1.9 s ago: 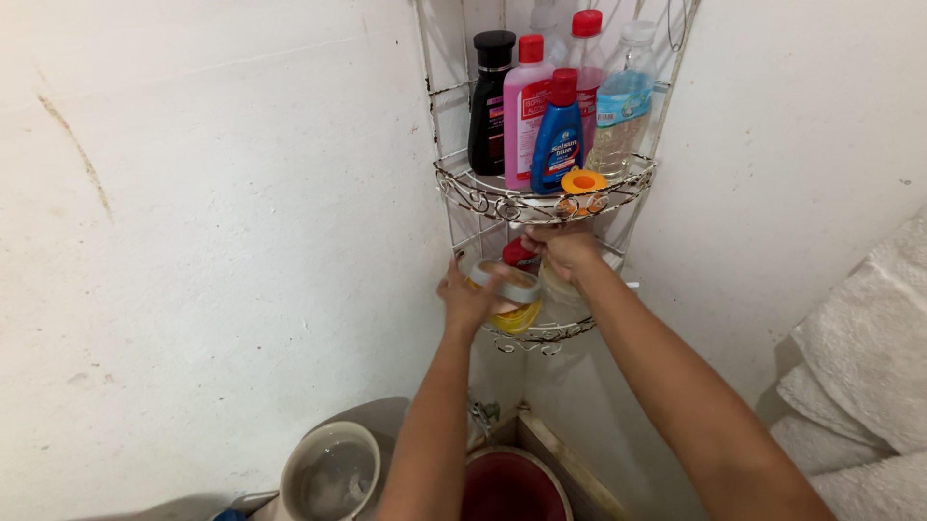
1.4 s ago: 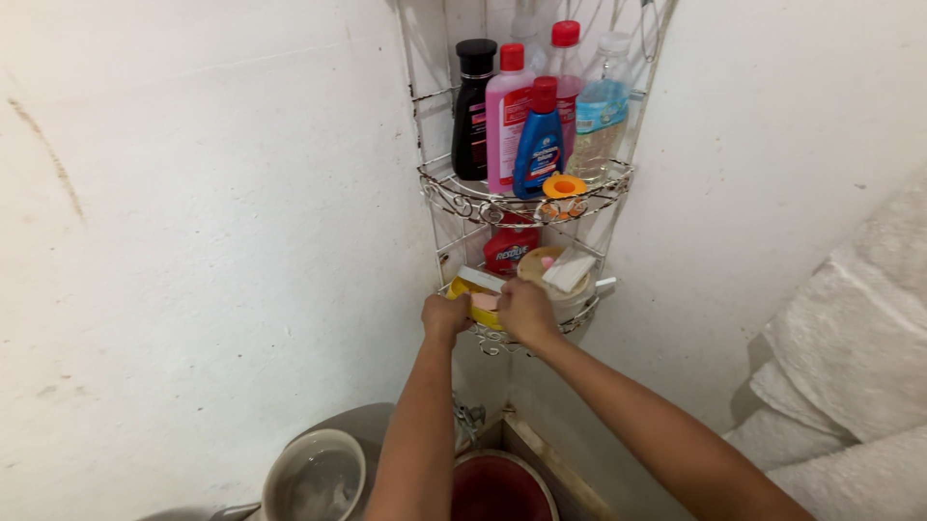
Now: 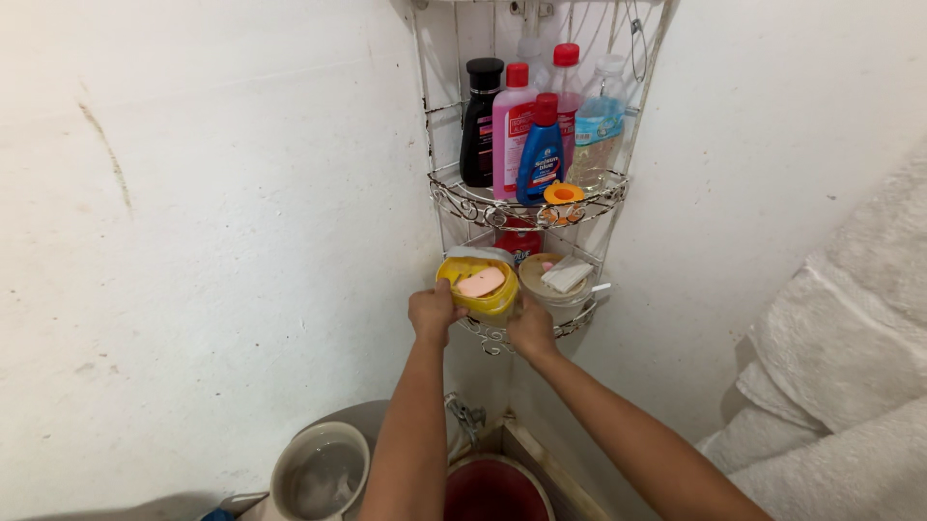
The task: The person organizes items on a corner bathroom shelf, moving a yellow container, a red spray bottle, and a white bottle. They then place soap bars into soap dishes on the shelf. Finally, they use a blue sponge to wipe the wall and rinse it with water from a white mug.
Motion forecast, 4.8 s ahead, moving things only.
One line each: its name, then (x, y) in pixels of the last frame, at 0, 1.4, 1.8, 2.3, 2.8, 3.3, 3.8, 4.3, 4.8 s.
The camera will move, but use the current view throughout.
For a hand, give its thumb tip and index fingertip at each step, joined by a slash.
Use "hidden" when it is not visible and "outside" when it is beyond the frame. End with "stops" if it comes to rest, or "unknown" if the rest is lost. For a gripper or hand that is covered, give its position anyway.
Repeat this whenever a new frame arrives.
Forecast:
yellow soap dish with pink soap: (478, 285) (422, 317) (368, 351) (273, 491) outside outside outside outside outside
grey and white soap dish: (482, 256) (484, 286) (445, 297) (339, 407) (239, 492) outside (227, 519) (207, 511) (223, 509)
left hand: (443, 281)/(454, 300) (387, 316)/(400, 326) (334, 350)/(349, 355) (243, 494)/(263, 489) outside outside outside outside outside
right hand: (513, 311)/(514, 290) (506, 301)/(509, 304) (471, 312)/(470, 313) (379, 398)/(380, 404) (291, 466)/(291, 470) (276, 496)/(273, 507) (289, 486)/(284, 505) (267, 481)/(272, 473) (274, 500)/(297, 464)

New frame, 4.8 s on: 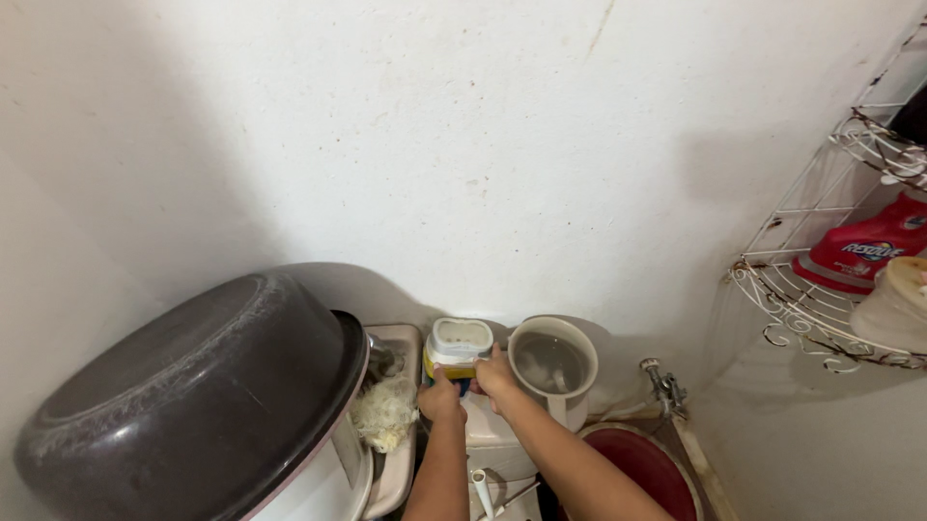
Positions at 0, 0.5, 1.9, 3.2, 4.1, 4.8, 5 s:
red spray bottle: (866, 246) (866, 246) (866, 246) (830, 266) (904, 202) outside outside
left hand: (436, 364)/(435, 379) (455, 357)/(452, 367) (883, 271)/(845, 273) (845, 273)/(805, 228) (858, 263)/(758, 201) outside outside
right hand: (477, 360)/(498, 344) (481, 360)/(495, 339) (889, 288)/(896, 276) (817, 255)/(835, 249) outside outside outside

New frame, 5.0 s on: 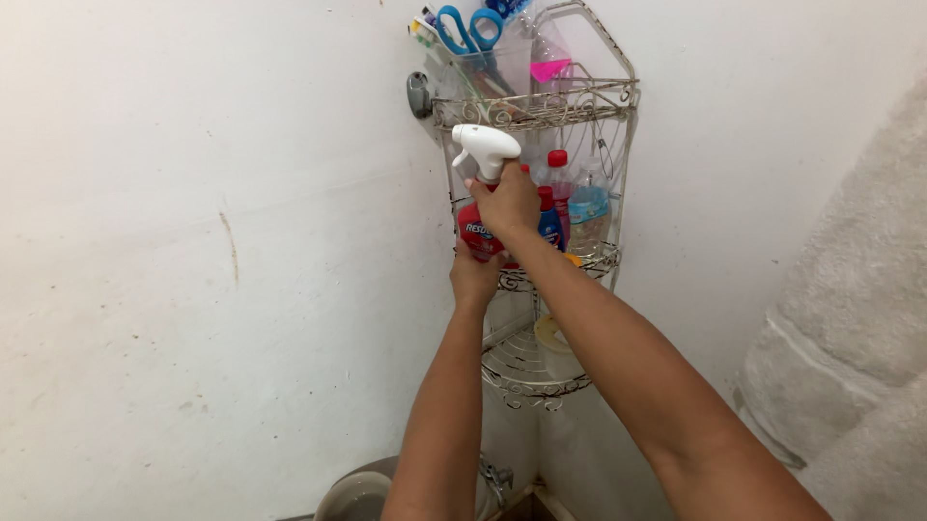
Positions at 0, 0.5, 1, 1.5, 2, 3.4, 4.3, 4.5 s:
left hand: (507, 253)/(468, 239) (520, 248)/(457, 228) (515, 252)/(457, 232) (517, 254)/(463, 209) (507, 251)/(460, 218) (500, 259)/(469, 230) (484, 269)/(450, 244) (467, 304)/(439, 272)
right hand: (470, 181)/(495, 171) (471, 175)/(498, 164) (468, 201)/(497, 177) (475, 207)/(496, 176) (479, 223)/(492, 201) (483, 219)/(515, 220) (476, 255)/(497, 254) (469, 281)/(491, 281)

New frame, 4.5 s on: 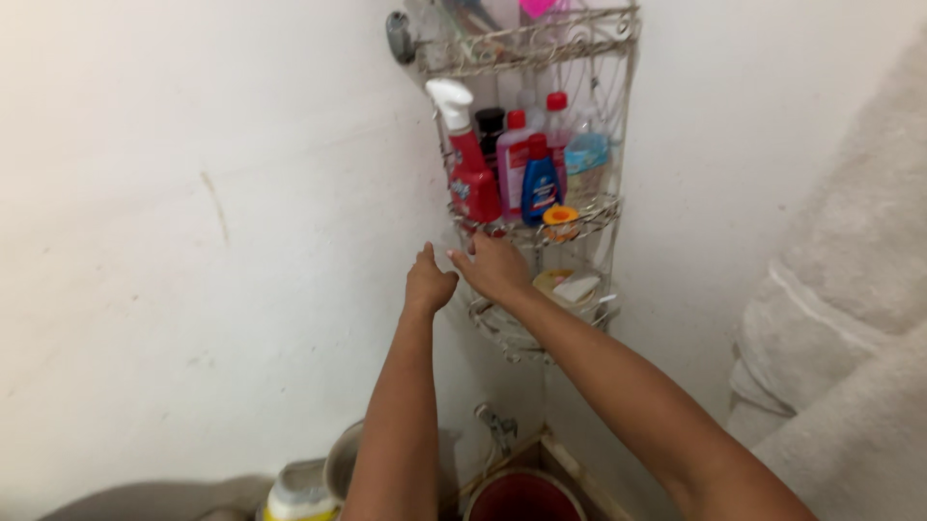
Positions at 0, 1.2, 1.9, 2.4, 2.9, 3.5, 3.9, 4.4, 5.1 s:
yellow soap dish with pink soap: (297, 515) (297, 515) (301, 507) (289, 497) (259, 498) (226, 500) (254, 471) (368, 387) (465, 330)
grey and white soap dish: (301, 489) (301, 489) (298, 478) (293, 469) (269, 473) (241, 466) (265, 429) (377, 351) (465, 312)
left hand: (453, 275)/(424, 242) (311, 458)/(278, 445) (293, 496)/(292, 493) (315, 493)/(291, 477) (299, 494)/(270, 470) (276, 486)/(253, 460) (294, 445)/(279, 415) (395, 377)/(368, 346) (477, 334)/(448, 314)
right hand: (450, 254)/(475, 253) (295, 465)/(314, 457) (304, 478)/(314, 467) (314, 480)/(315, 470) (293, 490)/(287, 471) (264, 475)/(250, 453) (294, 423)/(273, 410) (407, 364)/(385, 328) (490, 319)/(469, 297)

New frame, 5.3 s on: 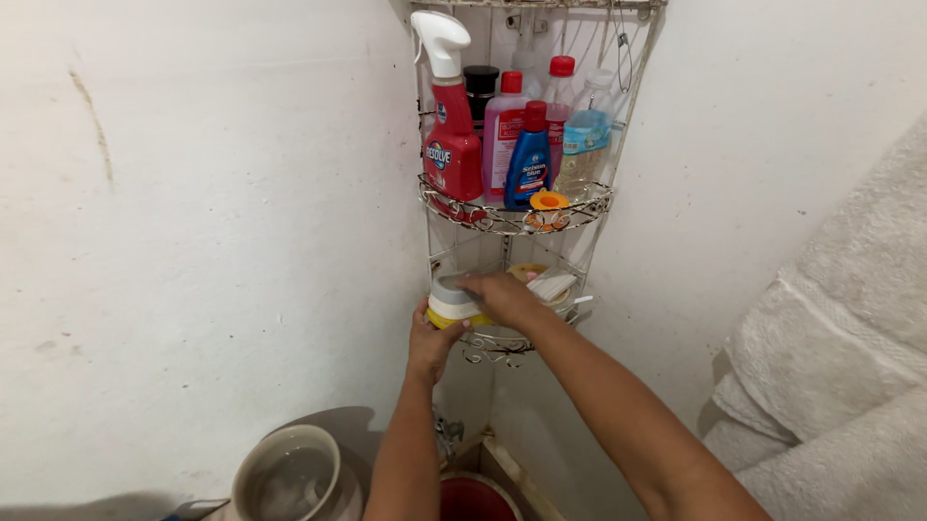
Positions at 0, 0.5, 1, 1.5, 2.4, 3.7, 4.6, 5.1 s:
yellow soap dish with pink soap: (458, 318) (456, 311) (469, 314) (480, 316) (486, 315) (497, 303) stops
grey and white soap dish: (456, 297) (460, 294) (472, 289) (469, 294) (476, 289) (490, 279) stops
left hand: (465, 323)/(431, 299) (470, 321)/(439, 295) (472, 314)/(452, 295) (478, 315)/(450, 297) (478, 322)/(453, 299) (497, 299)/(474, 278) (488, 301)/(476, 289) (526, 314)/(509, 298)
right hand: (480, 305)/(458, 283) (478, 308)/(469, 282) (489, 301)/(480, 284) (482, 302)/(483, 290) (493, 287)/(479, 278) (500, 245)/(502, 249) (564, 272)/(575, 278) (573, 295)/(568, 299)

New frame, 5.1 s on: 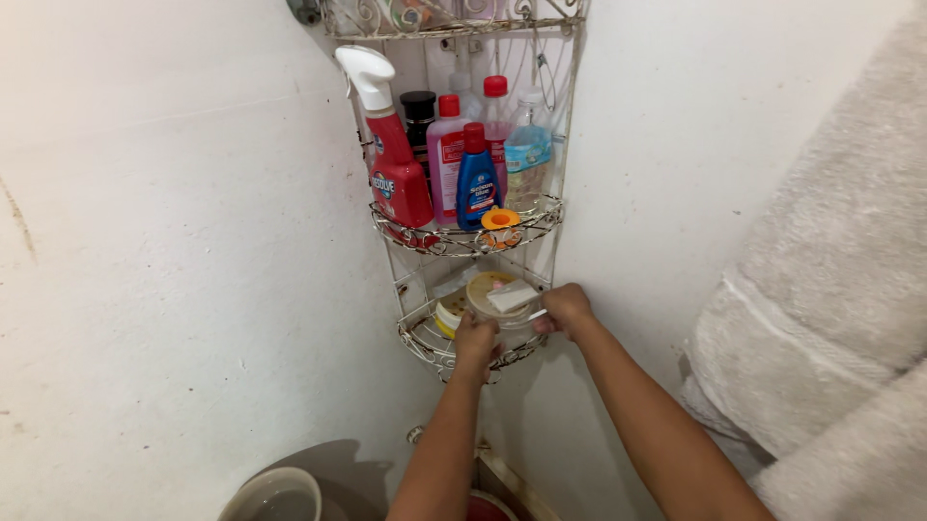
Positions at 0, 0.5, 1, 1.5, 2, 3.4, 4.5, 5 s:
yellow soap dish with pink soap: (450, 327) (450, 327) (466, 326) (477, 326) (477, 326) (492, 337) (504, 342) (504, 342)
grey and white soap dish: (453, 301) (453, 301) (469, 298) (482, 295) (480, 296) (502, 304) (507, 323) (507, 323)
round translucent lidded tub: (503, 304) (510, 295) (468, 300) (410, 316) (407, 316) (436, 299) (444, 304) (443, 312)
left hand: (495, 326)/(479, 310) (506, 323)/(484, 296) (450, 324)/(445, 296) (399, 344)/(393, 316) (397, 346)/(392, 320) (439, 321)/(431, 312) (413, 296)/(408, 302) (408, 301)/(390, 316)
right hand: (541, 302)/(537, 307) (539, 304)/(539, 307) (527, 305)/(524, 308) (498, 294)/(496, 295) (502, 318)/(490, 305) (499, 340)/(511, 327) (476, 290)/(472, 285) (483, 296)/(476, 280)

